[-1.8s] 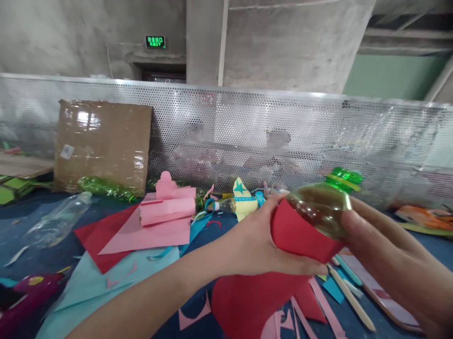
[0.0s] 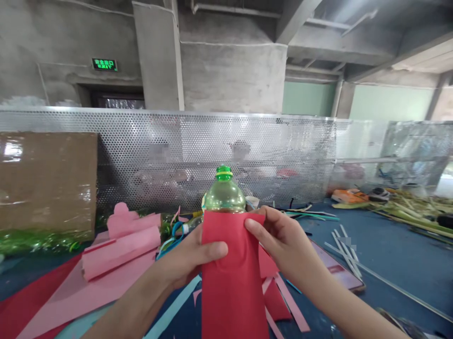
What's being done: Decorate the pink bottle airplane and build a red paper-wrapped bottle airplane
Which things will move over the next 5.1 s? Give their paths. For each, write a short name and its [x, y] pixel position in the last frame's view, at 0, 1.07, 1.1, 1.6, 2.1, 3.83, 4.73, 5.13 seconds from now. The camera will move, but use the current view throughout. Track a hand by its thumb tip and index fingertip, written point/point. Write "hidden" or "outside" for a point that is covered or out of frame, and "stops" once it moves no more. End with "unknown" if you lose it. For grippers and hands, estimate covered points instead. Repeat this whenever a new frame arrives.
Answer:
green plastic bottle: [226, 240] [216, 240] [217, 240] [232, 255] [234, 252] [223, 243] [232, 239] [238, 231]
red paper sheet: [231, 278] [214, 282] [215, 281] [226, 293] [226, 294] [220, 285] [227, 283] [234, 275]
left hand: [229, 244]/[246, 218] [207, 249]/[227, 234] [209, 247]/[227, 234] [232, 282]/[253, 247] [232, 282]/[253, 252] unknown
right hand: [244, 221]/[250, 233] [235, 235]/[241, 236] [235, 233]/[241, 234] [250, 220]/[240, 206] [256, 214]/[245, 204] [240, 238]/[222, 229] [236, 230]/[230, 215] [249, 211]/[241, 207]

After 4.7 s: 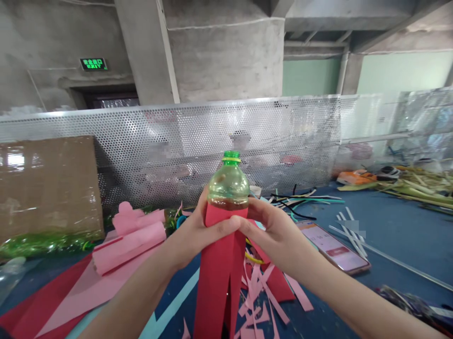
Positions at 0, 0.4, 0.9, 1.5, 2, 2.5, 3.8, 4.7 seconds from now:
green plastic bottle: [225, 231] [231, 222] [214, 225] [212, 227] [206, 225] [210, 226] [205, 217] [186, 222]
red paper sheet: [220, 273] [227, 266] [230, 261] [225, 269] [222, 260] [227, 260] [226, 259] [242, 211]
left hand: [238, 219]/[228, 180] [244, 212]/[241, 195] [212, 193]/[217, 201] [213, 199]/[214, 202] [212, 198]/[206, 200] [214, 198]/[203, 197] [204, 197]/[209, 202] [176, 192]/[189, 198]
right hand: [228, 222]/[223, 207] [240, 201]/[235, 198] [221, 225]/[220, 215] [218, 238]/[224, 208] [218, 236]/[220, 241] [224, 237]/[229, 242] [221, 251]/[218, 218] [256, 196]/[253, 190]

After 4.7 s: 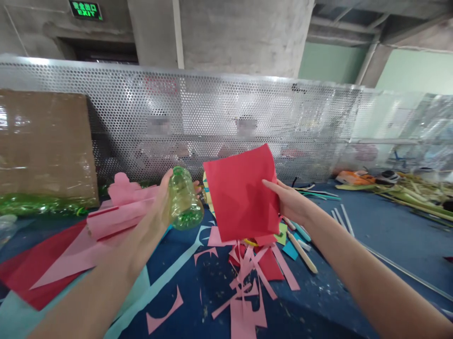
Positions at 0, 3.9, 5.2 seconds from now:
green plastic bottle: [184, 199] [221, 224] [235, 207]
red paper sheet: [242, 195] [224, 269] [219, 258]
left hand: [175, 167]/[189, 175] [216, 176]/[220, 176] [193, 155]/[224, 171]
right hand: [259, 181]/[256, 175] [224, 214]/[216, 231] [228, 208]/[227, 204]

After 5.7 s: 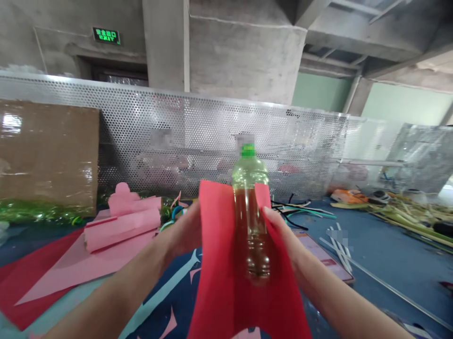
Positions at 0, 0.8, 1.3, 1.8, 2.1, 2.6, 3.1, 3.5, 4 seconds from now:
green plastic bottle: [253, 215] [234, 223] [223, 218] [224, 216] [224, 220] [213, 214] [210, 215] [210, 218] [207, 220]
red paper sheet: [244, 268] [229, 261] [226, 257] [234, 254] [234, 259] [225, 245] [221, 248] [221, 247] [218, 244]
right hand: [255, 207]/[242, 220] [230, 222]/[237, 200] [219, 238]/[238, 193] [227, 229]/[229, 194] [225, 239]/[229, 197] [215, 244]/[227, 203] [212, 252]/[220, 214] [208, 264]/[223, 218] [218, 253]/[219, 262]

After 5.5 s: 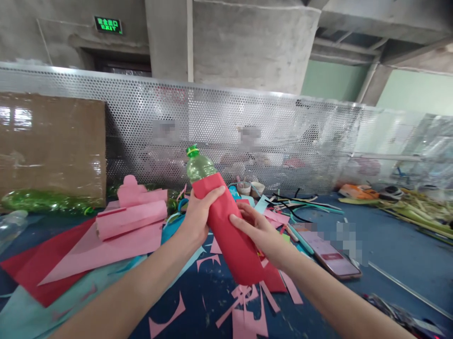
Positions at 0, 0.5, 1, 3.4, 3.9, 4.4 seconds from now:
green plastic bottle: [218, 207] [235, 211] [227, 256] [172, 197] [174, 197] [174, 224]
red paper sheet: [230, 231] [256, 229] [256, 259] [199, 182] [198, 179] [198, 198]
left hand: [226, 187]/[217, 186] [231, 204]/[208, 162] [237, 269]/[244, 249] [195, 197]/[183, 179] [196, 194]/[183, 178] [195, 198]/[198, 213]
right hand: [229, 215]/[226, 212] [244, 220]/[245, 213] [248, 245]/[242, 236] unknown

